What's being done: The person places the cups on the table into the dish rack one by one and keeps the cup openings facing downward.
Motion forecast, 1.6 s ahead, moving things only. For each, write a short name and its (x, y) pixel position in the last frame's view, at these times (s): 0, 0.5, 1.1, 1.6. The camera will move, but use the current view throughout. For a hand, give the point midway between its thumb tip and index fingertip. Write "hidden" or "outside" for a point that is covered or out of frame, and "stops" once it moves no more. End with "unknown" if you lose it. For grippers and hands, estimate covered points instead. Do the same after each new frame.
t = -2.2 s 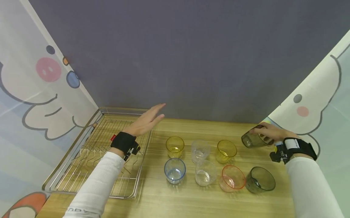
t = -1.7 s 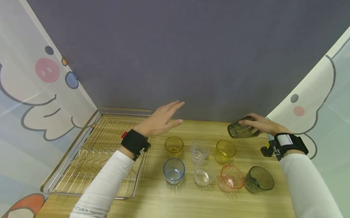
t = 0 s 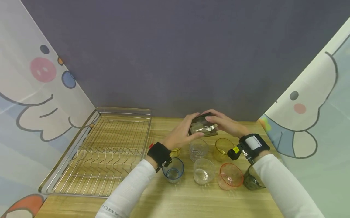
dark smoky glass cup: (203, 125) (195, 123) (191, 122) (178, 119)
left hand: (202, 124) (191, 117) (184, 112) (173, 110)
right hand: (204, 118) (198, 115) (194, 113) (202, 107)

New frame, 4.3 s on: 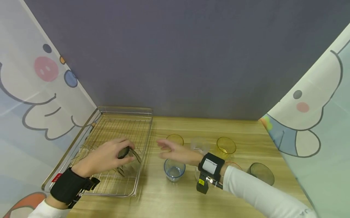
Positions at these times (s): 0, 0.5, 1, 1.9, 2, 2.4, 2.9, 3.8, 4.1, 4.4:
dark smoky glass cup: hidden (124, 171) (123, 178) (124, 182) (124, 181) (124, 181) (124, 181) (123, 178) stops

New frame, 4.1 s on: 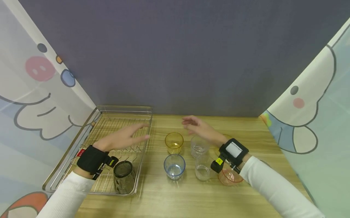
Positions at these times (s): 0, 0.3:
left hand: (147, 132) (153, 126)
right hand: (183, 123) (193, 118)

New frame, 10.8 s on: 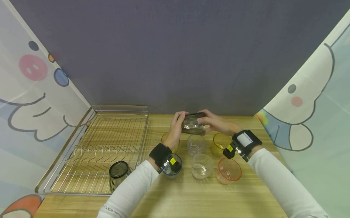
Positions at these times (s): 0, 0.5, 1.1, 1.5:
dark smoky glass cup: (194, 123) (187, 122) (176, 121) (166, 118)
left hand: (187, 114) (180, 111) (169, 110) (160, 108)
right hand: (197, 118) (207, 115) (213, 113) (218, 112)

